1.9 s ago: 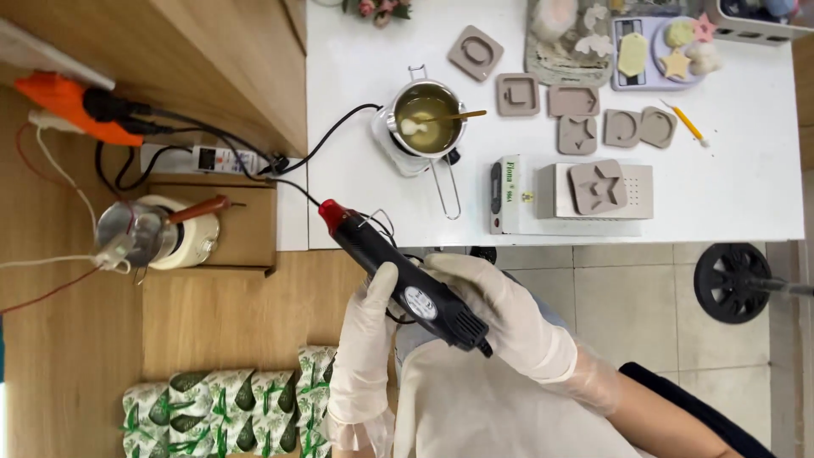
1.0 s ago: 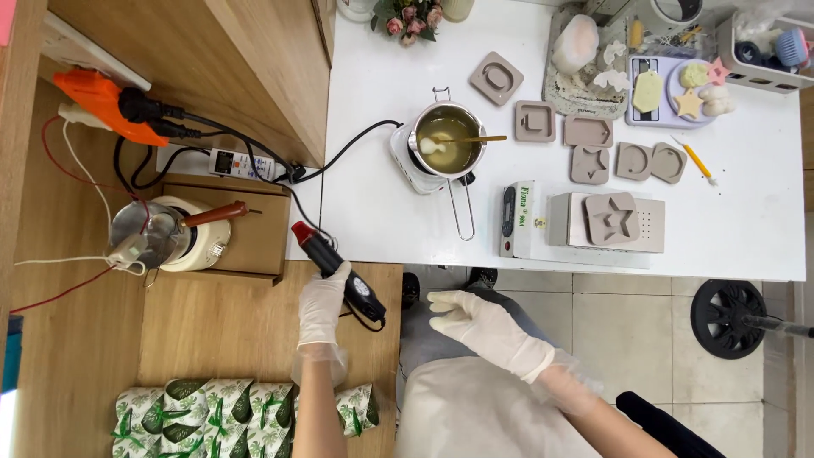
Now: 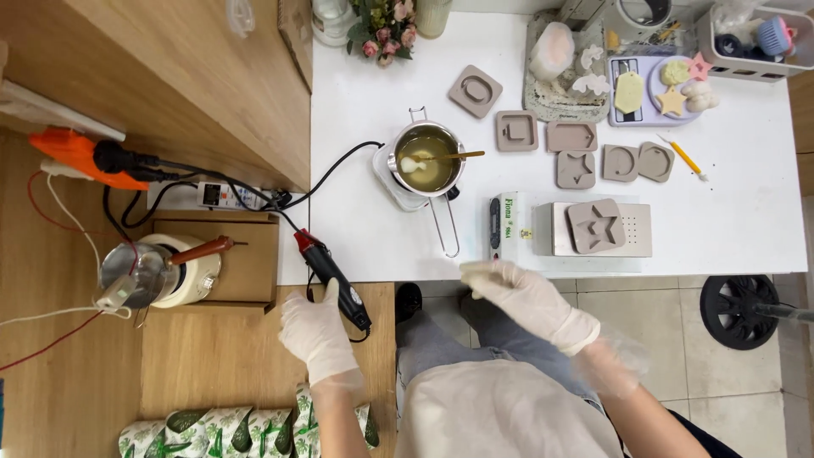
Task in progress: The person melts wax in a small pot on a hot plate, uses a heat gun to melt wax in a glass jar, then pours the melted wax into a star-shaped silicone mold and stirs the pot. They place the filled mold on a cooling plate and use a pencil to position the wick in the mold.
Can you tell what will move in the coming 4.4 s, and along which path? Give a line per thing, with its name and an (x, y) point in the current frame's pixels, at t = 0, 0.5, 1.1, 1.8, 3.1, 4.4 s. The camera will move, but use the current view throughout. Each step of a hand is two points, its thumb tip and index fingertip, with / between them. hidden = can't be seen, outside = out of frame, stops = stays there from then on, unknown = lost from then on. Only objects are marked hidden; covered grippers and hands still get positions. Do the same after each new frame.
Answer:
black heat gun with red nozzle: (332, 279) (340, 303) stops
steel melting pot with wire handle: (426, 159) (428, 152) (442, 170) (562, 248) (617, 269) (611, 259)
gold stirring spoon: (450, 156) (449, 148) (443, 155) (575, 192) (590, 215) (577, 213)
left hand: (337, 280)/(299, 302) (429, 209)/(444, 215) (448, 219)/(446, 243) (553, 311)/(547, 330) (597, 328)/(595, 349) (591, 321)/(585, 340)
right hand: (474, 289)/(464, 275) (469, 147)/(483, 139) (452, 149)/(447, 147) (611, 174)/(585, 176) (622, 194)/(598, 204) (619, 187)/(596, 197)

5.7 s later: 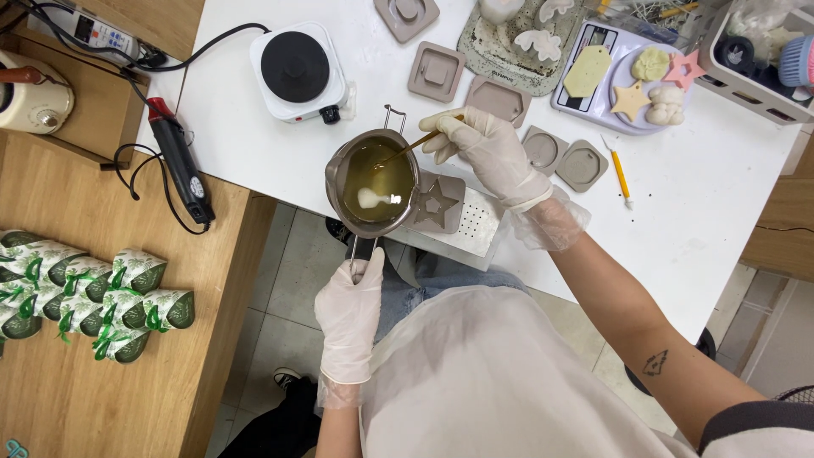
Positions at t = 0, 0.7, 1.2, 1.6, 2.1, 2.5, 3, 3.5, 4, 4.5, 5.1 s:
steel melting pot with wire handle: (374, 182) (374, 181) (363, 178) (338, 175) (307, 128) (309, 77) (309, 57) (317, 57) (321, 55) (320, 64) (320, 64)
gold stirring spoon: (415, 144) (415, 144) (398, 140) (374, 133) (346, 59) stops
left hand: (380, 255)/(373, 272) (379, 254)/(377, 272) (369, 251)/(368, 276) (347, 246)/(346, 272) (311, 185)/(322, 219) (304, 128)/(314, 164) (298, 103)/(303, 138) (303, 116)/(314, 138) (297, 110)/(316, 131) (267, 124)/(259, 99) unknown
right hand: (447, 121)/(427, 128) (444, 121)/(426, 129) (427, 114)/(411, 121) (372, 112)/(369, 120) (541, 82)/(519, 88) (613, 148)/(593, 143) (554, 228)/(545, 215) (521, 244)/(520, 235) (507, 238)/(508, 230) (511, 258)/(509, 250) (511, 240)/(504, 236)

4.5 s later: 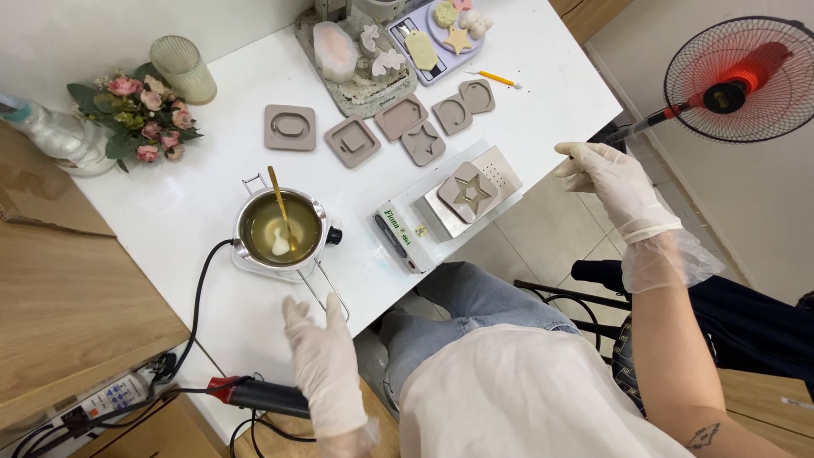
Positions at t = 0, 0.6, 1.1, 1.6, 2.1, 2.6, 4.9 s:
large grey star silicone mold: (468, 191) (468, 191) (468, 191) (494, 189) (486, 195) (484, 194) (432, 243)
pale pink flower-shaped mold: (334, 51) (334, 51) (334, 51) (334, 51) (334, 51) (334, 51) (549, 27)
right hand: (574, 149)/(558, 153) (543, 153)/(529, 161) (538, 153)/(529, 160) (526, 162)/(517, 171) (519, 161)/(512, 170) (506, 150)/(507, 160) (538, 53)/(550, 8)

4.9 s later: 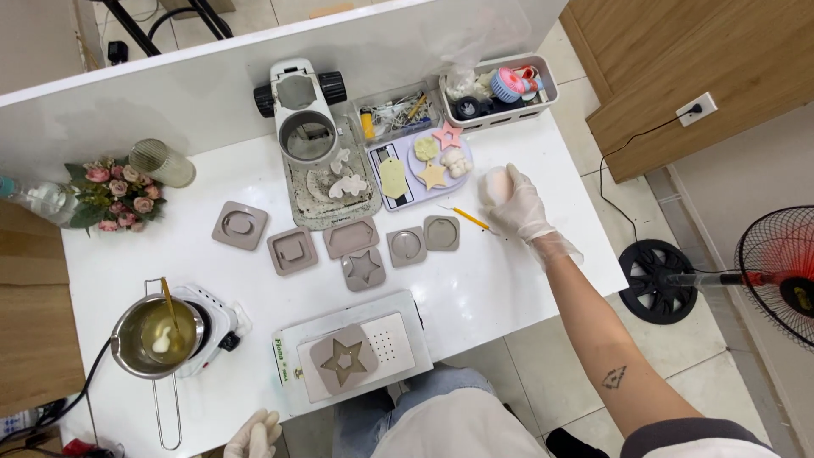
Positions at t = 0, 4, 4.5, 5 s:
small white butterfly-shaped mold: (340, 162) hidden hidden (443, 217)
right hand: (485, 208)/(512, 164) (354, 198)/(377, 164) (333, 160)/(344, 144) (436, 221)/(435, 204)

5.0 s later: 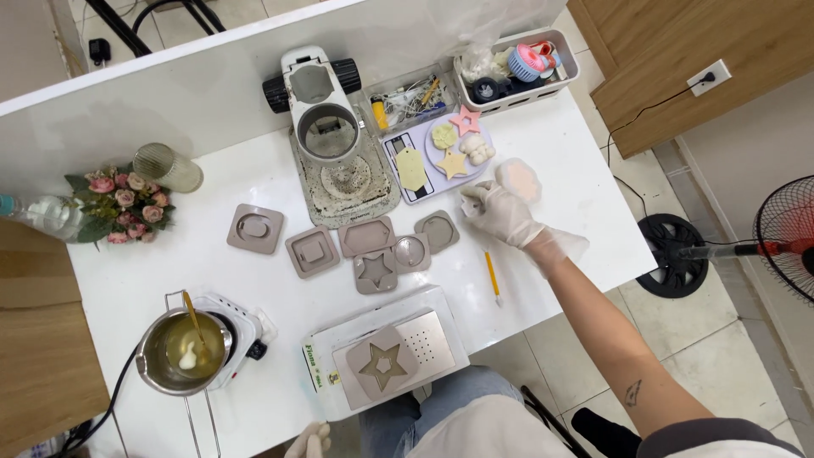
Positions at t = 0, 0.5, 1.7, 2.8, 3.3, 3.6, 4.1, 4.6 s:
large grey star silicone mold: (383, 361) (383, 361) (382, 354) (377, 350) (374, 350) (375, 347) (376, 342) (378, 336)
left hand: (312, 437)/(313, 428) (342, 420)/(340, 409) (364, 395)/(371, 385) (356, 380)/(362, 375) (351, 380)/(358, 373) (353, 378)/(357, 369) (352, 369)/(357, 363) (353, 365)/(359, 363)
right hand: (467, 209)/(464, 192) (477, 223)/(467, 187) (391, 320)/(395, 316) (392, 332)/(395, 332) (387, 334)/(391, 330) (387, 332)/(389, 329) (392, 326)/(392, 326) (395, 319)/(397, 323)

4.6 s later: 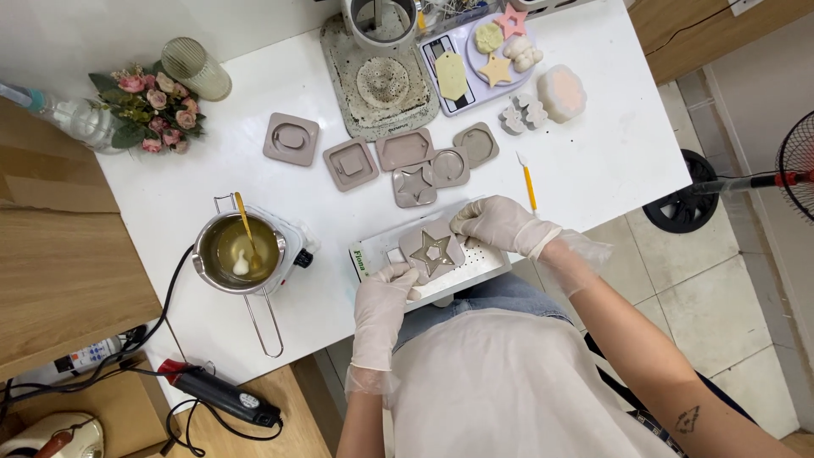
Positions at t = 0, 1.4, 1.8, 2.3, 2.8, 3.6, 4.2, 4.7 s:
yellow pencil-like craft tool: (529, 187) (529, 187) (529, 187) (529, 183) (542, 171) (453, 229) (446, 228) (445, 229)
left hand: (415, 272)/(418, 272) (418, 271)/(419, 273) (417, 270)/(416, 272) (414, 273)/(413, 279) (390, 246)/(386, 238) (390, 232)/(382, 220) (388, 228)/(386, 216) (386, 226)/(387, 214)
right hand: (457, 228)/(457, 234) (445, 223)/(443, 218) (440, 224)/(438, 216) (525, 170)/(537, 166) (541, 182)/(549, 175) (461, 236)/(451, 223) (451, 232)/(441, 222) (453, 235)/(446, 222)

